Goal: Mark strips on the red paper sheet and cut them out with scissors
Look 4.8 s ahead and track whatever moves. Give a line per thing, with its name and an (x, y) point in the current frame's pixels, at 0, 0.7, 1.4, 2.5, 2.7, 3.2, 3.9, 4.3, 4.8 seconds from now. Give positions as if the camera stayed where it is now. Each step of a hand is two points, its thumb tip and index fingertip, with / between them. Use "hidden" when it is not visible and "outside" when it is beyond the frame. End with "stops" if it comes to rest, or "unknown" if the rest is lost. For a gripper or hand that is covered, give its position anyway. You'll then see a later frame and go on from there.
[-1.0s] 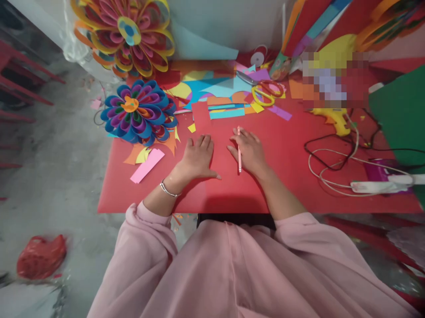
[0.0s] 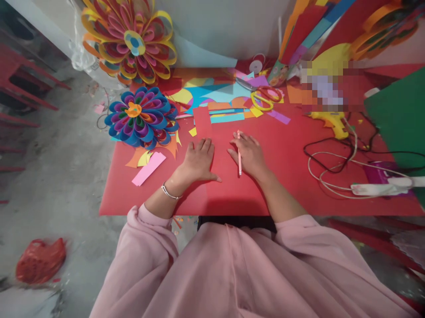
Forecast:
pink pencil: (239, 154) (240, 150) (239, 152) (235, 136) (232, 137) (232, 138) (233, 141) (243, 173) (258, 215)
right hand: (229, 148)/(229, 143) (229, 148)/(228, 142) (229, 148)/(228, 143) (215, 129)/(217, 131) (215, 129)/(217, 133) (215, 131)/(216, 135) (216, 134)/(217, 139) (222, 163)/(224, 168) (232, 199)/(233, 204)

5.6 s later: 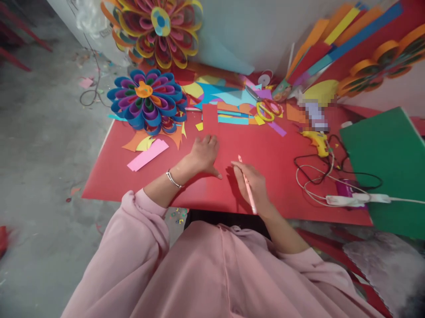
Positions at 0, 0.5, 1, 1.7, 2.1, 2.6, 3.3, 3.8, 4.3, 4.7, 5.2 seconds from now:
pink pencil: (248, 185) (241, 173) (243, 176) (283, 172) (288, 176) (298, 156) (258, 100) (250, 98) hidden hidden hidden
red paper strip: (211, 131) (211, 131) (211, 161) (241, 165) (243, 163) (240, 137) (227, 131) (221, 128) (232, 137) (241, 138) (241, 138)
left hand: (221, 178)/(219, 143) (214, 185)/(212, 149) (200, 211)/(207, 199) (252, 219)/(243, 190) (234, 129)/(223, 139) (214, 124)/(209, 133) (213, 126)/(211, 140) (214, 125)/(213, 135) (199, 127)/(190, 120) (247, 162)/(248, 158) (247, 173)/(247, 155)
right hand: (235, 169)/(229, 164) (232, 165)/(232, 158) (233, 165)/(230, 158) (253, 160)/(256, 160) (252, 170)/(259, 169) (274, 149)/(281, 150) (248, 112)/(253, 116) (240, 120)/(236, 117) (255, 130)/(250, 135) (256, 146)/(255, 138) (255, 150)/(254, 142)

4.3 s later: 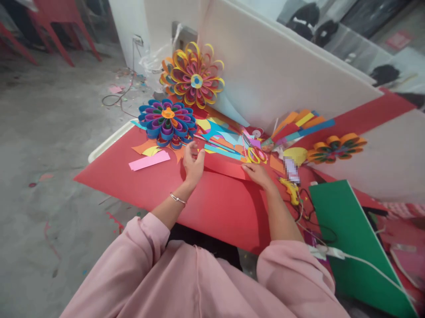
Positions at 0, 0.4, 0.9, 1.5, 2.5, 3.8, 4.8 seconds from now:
red paper strip: (224, 166) (231, 168) (231, 168) (231, 168) (234, 165) (238, 171) (249, 175)
left hand: (201, 150)/(195, 144) (232, 190)/(233, 187) (230, 201)/(233, 186) (229, 202)/(231, 181) (228, 202)/(229, 184) (220, 182)/(219, 171) (211, 168)/(212, 162)
right hand: (243, 166)/(239, 169) (242, 180)/(242, 173) (241, 183)/(241, 176) (240, 182)/(240, 176) (236, 179)/(240, 175) (244, 186)/(246, 177) (243, 184)/(245, 176)

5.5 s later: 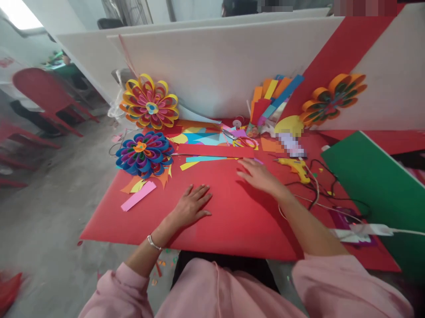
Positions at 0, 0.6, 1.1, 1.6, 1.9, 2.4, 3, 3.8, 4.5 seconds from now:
large red paper sheet: (229, 203) (221, 202) (220, 203) (225, 198) (218, 164) (150, 149) (158, 150) (166, 152) (175, 153)
yellow-handled scissors: (236, 140) (236, 140) (236, 140) (236, 140) (236, 140) (236, 140) (236, 138) (244, 125) (258, 126)
left hand: (211, 214)/(212, 196) (188, 219)/(190, 208) (188, 219)/(189, 206) (194, 223)/(196, 218) (248, 252)/(249, 242) (192, 171)/(185, 163) unknown
right hand: (239, 172)/(236, 161) (255, 201)/(256, 190) (265, 193)/(266, 190) (269, 193)/(267, 190) (276, 177)/(272, 172) (245, 155)/(240, 152) (239, 140)/(240, 137) (242, 131)/(248, 119) (250, 117)/(249, 126)

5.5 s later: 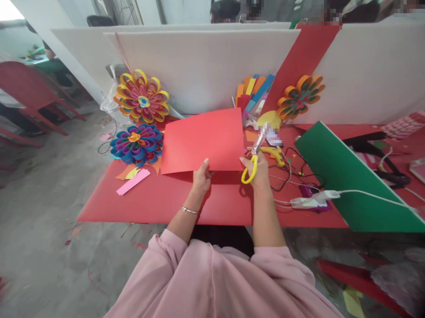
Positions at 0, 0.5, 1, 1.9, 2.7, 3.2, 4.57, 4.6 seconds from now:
large red paper sheet: (205, 143) (207, 142) (215, 128) stops
yellow-handled scissors: (254, 155) (248, 176) (245, 176) (241, 175) stops
left hand: (209, 158)/(209, 160) (223, 145)/(224, 147) (223, 141)/(225, 144) (223, 145)/(224, 146) stops
right hand: (241, 157)/(246, 150) (240, 171)/(238, 167) unknown

